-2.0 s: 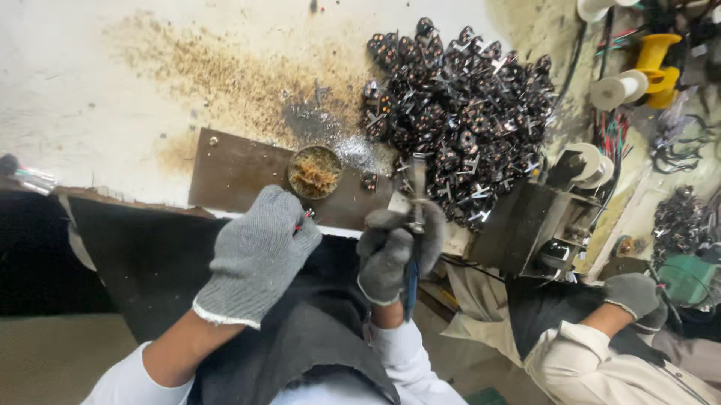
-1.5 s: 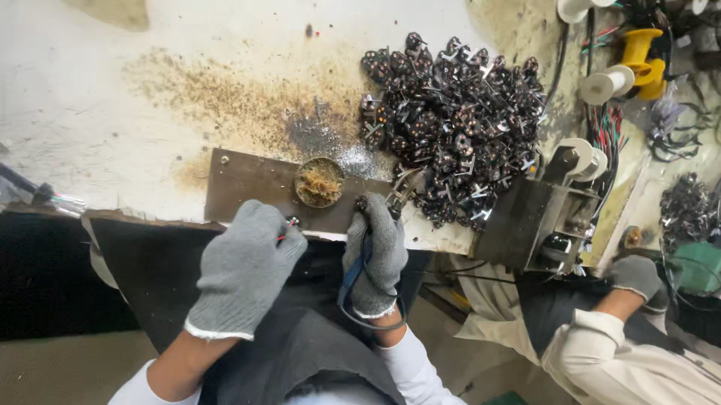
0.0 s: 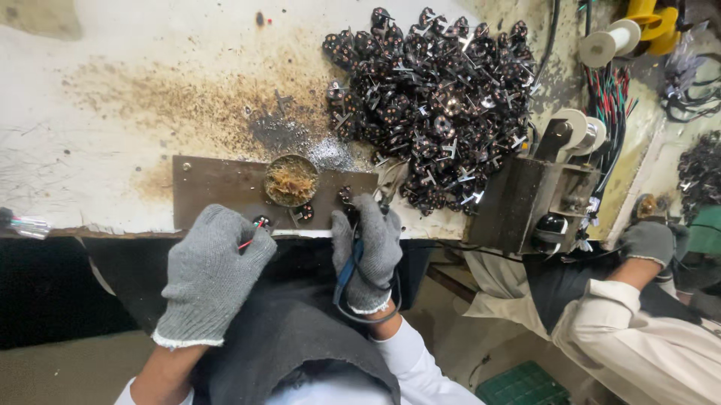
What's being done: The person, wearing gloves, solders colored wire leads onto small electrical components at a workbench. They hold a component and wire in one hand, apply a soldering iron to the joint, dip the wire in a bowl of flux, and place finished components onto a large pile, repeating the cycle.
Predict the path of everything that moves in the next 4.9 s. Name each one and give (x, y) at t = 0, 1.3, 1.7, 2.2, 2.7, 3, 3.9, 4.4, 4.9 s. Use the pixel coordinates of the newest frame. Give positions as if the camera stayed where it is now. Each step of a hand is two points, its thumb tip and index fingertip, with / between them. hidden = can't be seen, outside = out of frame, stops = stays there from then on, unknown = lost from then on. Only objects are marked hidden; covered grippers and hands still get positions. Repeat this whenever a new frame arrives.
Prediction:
blue-handled soldering iron: (363, 239) (334, 242) (331, 245) (388, 243) (373, 243) (414, 254) (363, 265) (375, 249) (371, 250)
black cable with red, green and white leads: hidden hidden hidden hidden hidden outside (303, 245) (312, 248) (313, 260)
small round black switch component: (349, 209) hidden hidden (329, 200) stops
small round black switch component: (346, 195) hidden (334, 184) stops
left hand: (266, 232)/(247, 239) outside (54, 25)/outside outside outside outside (292, 258)/(294, 246) (300, 254)/(306, 258) (297, 262)/(300, 258)
right hand: (348, 208)/(365, 194) (321, 224)/(322, 210) (328, 212)/(328, 201) (379, 219)/(385, 212) (349, 216)/(363, 195) (385, 220)/(398, 198) (340, 252)/(364, 213) (331, 249)/(354, 211) (324, 265)/(351, 212)

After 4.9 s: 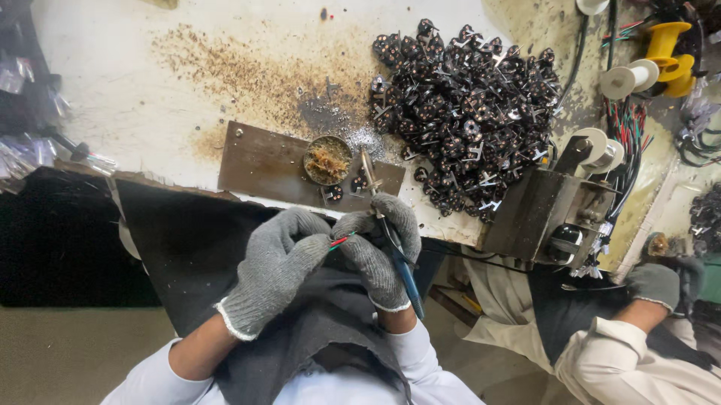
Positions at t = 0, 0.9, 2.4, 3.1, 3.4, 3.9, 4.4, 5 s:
blue-handled soldering iron: (391, 239) (393, 241) (395, 262) (392, 264) (382, 263) stops
black cable with red, green and white leads: (335, 242) (326, 242) (300, 220) stops
left hand: (320, 241)/(322, 239) (327, 243)/(324, 230) (316, 217)/(309, 207) (318, 217)/(313, 207) (318, 215)/(312, 208) (319, 218)/(311, 210) stops
right hand: (345, 248)/(376, 201) (346, 241)/(379, 202) (369, 257)/(368, 243) (360, 253)/(358, 239) (359, 254)/(361, 238) (362, 258)/(363, 246) (352, 257)/(355, 241) (352, 259)/(355, 241)

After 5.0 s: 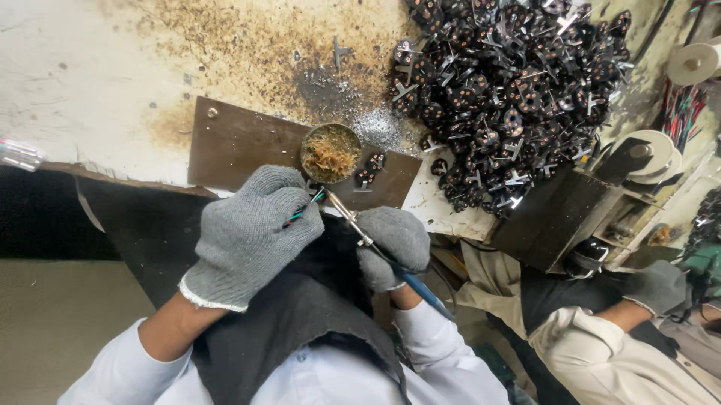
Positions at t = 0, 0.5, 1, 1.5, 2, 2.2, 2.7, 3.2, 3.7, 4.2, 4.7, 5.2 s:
blue-handled soldering iron: (386, 258) (418, 220) (438, 226) (388, 224) (415, 231) (415, 228) (407, 230) (375, 229) (285, 250) (473, 270) (423, 270) (400, 240)
black cable with red, green and white leads: (296, 216) (296, 211) (294, 208) (290, 198) (292, 197) (296, 194) (276, 213) (157, 200) (113, 256) (273, 252) (269, 234) (326, 292)
small round black switch component: (318, 194) (318, 194) (319, 193) (308, 186) (310, 187) (311, 178) (295, 196) (189, 159) (144, 209) (301, 233) (306, 211) (338, 291)
small round black switch component: (365, 177) (365, 177) (365, 177) (381, 167) (394, 169) stops
small round black switch component: (376, 161) (376, 161) (376, 161) (385, 152) (392, 151) stops
left hand: (318, 214)/(308, 200) (316, 207)/(307, 197) (315, 206)/(304, 194) (308, 190)/(297, 183) (306, 184)/(296, 182) (306, 179)/(297, 180) (293, 203)/(281, 199) (182, 172)/(170, 177) (138, 224)/(124, 229) (296, 239)/(286, 233) (292, 225)/(285, 208) (320, 299)/(311, 291)
right hand: (349, 250)/(354, 230) (400, 223)/(382, 208) (426, 220)/(447, 196) (372, 187)/(401, 172) (402, 212)/(384, 206) (402, 218)/(393, 198) (393, 216)/(390, 192) (358, 233)/(405, 188) (269, 259)/(283, 207) (476, 274)/(494, 263) (393, 236)/(387, 221) (377, 216)/(366, 213)

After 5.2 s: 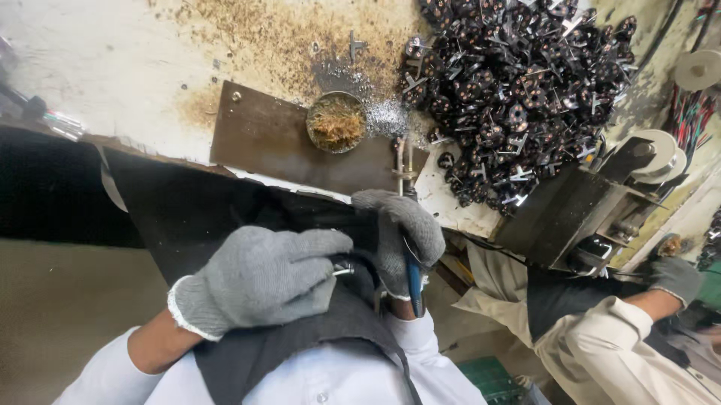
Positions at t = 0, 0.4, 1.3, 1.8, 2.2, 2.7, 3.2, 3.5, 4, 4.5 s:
blue-handled soldering iron: (407, 231) (383, 229) (420, 225) (357, 216) (431, 233) (392, 233) (402, 230) (400, 229) (401, 231) (427, 201)
black cable with red, green and white leads: (333, 273) (334, 286) (301, 212) (287, 204) (308, 197) (334, 211) (334, 227) (339, 224) (340, 228) (333, 208)
small round black switch component: (346, 270) (347, 284) (326, 196) (296, 187) (315, 185) (345, 198) (343, 209) (347, 209) (346, 215) (334, 201)
left hand: (328, 280)/(320, 272) (328, 304)/(333, 275) (317, 226)/(306, 203) (296, 226)/(285, 211) (310, 217)/(303, 201) (329, 233)/(327, 218) (327, 243)/(325, 229) (332, 243)/(328, 228) (338, 245)/(335, 228) (328, 217)/(326, 202)
right hand: (385, 206)/(375, 203) (347, 249)/(364, 212) (415, 213)/(427, 203) (337, 203)/(358, 173) (389, 214)/(394, 206) (349, 230)/(390, 205) (354, 236)/(400, 205) (354, 237)/(398, 204) (351, 238)/(395, 200) (379, 197)/(423, 171)

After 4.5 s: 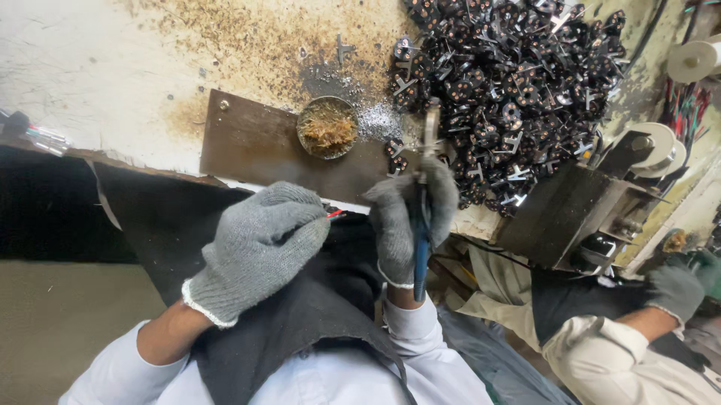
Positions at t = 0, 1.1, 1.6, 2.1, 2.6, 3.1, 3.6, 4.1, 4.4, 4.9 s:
blue-handled soldering iron: (424, 205) (345, 222) (360, 217) (354, 216) (351, 214) (352, 216) (341, 219) (341, 223) (343, 224) (347, 224)
black cable with red, green and white leads: (327, 216) (288, 204) (299, 181) (288, 195) (294, 170) (289, 196) (314, 174) (294, 172) (290, 192) (303, 191)
small round black switch component: (328, 208) (326, 196) (339, 186) (329, 188) (333, 166) (330, 190) (329, 184) (318, 182) (312, 180) (310, 181)
left hand: (322, 225)/(320, 210) (311, 192)/(303, 192) (321, 170)/(308, 172) (305, 181)/(298, 177) (317, 159)/(307, 156) (313, 184)/(301, 180) (310, 181)/(314, 179) (312, 168)/(297, 171) (308, 188)/(295, 184) (315, 202)/(298, 192)
right hand: (374, 203)/(417, 174) (310, 212)/(340, 198) (321, 194)/(347, 179) (309, 198)/(341, 183) (309, 191)/(342, 172) (301, 200)/(329, 183) (320, 191)/(332, 182) (317, 196)/(329, 199) (319, 195)/(331, 200) (327, 198)/(337, 196)

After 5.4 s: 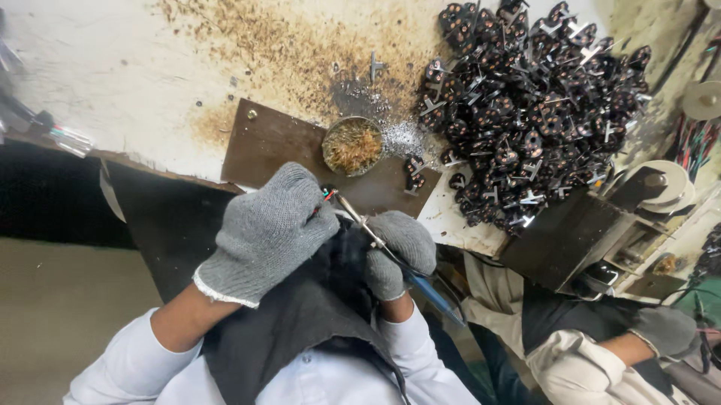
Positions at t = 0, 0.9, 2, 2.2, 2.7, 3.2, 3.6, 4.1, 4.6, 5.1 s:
blue-handled soldering iron: (394, 258) (387, 263) (389, 270) (398, 262) (418, 236) (462, 243) (432, 234) (393, 229) (406, 243) (441, 218)
black cable with red, green and white leads: (321, 201) (324, 200) (318, 209) (318, 207) (315, 207) (321, 201) (323, 199) (315, 195) (299, 195) (302, 196)
small round black switch component: (329, 192) (329, 192) (329, 192) (329, 192) (329, 192) (332, 192) (331, 192) (322, 189) (308, 184) (312, 184)
small round black switch component: (413, 182) (413, 182) (413, 182) (413, 182) (413, 182) (413, 182) (418, 179) (406, 183) (393, 188) (351, 182)
left hand: (332, 212)/(313, 207) (330, 206)/(318, 205) (332, 212)/(321, 204) (331, 211)/(316, 204) (329, 206)/(316, 201) (332, 203)/(315, 201) (333, 206)/(314, 204) (320, 201)/(306, 199) (310, 194)/(295, 193) (312, 194)/(300, 192)
right hand: (364, 248)/(363, 230) (364, 238)/(364, 228) (357, 252)/(361, 239) (360, 256)/(363, 238) (383, 234)/(371, 226) (446, 231)/(472, 209) (423, 205)/(465, 196) (373, 194)/(395, 183) (383, 199)/(409, 187) (411, 190)/(454, 186)

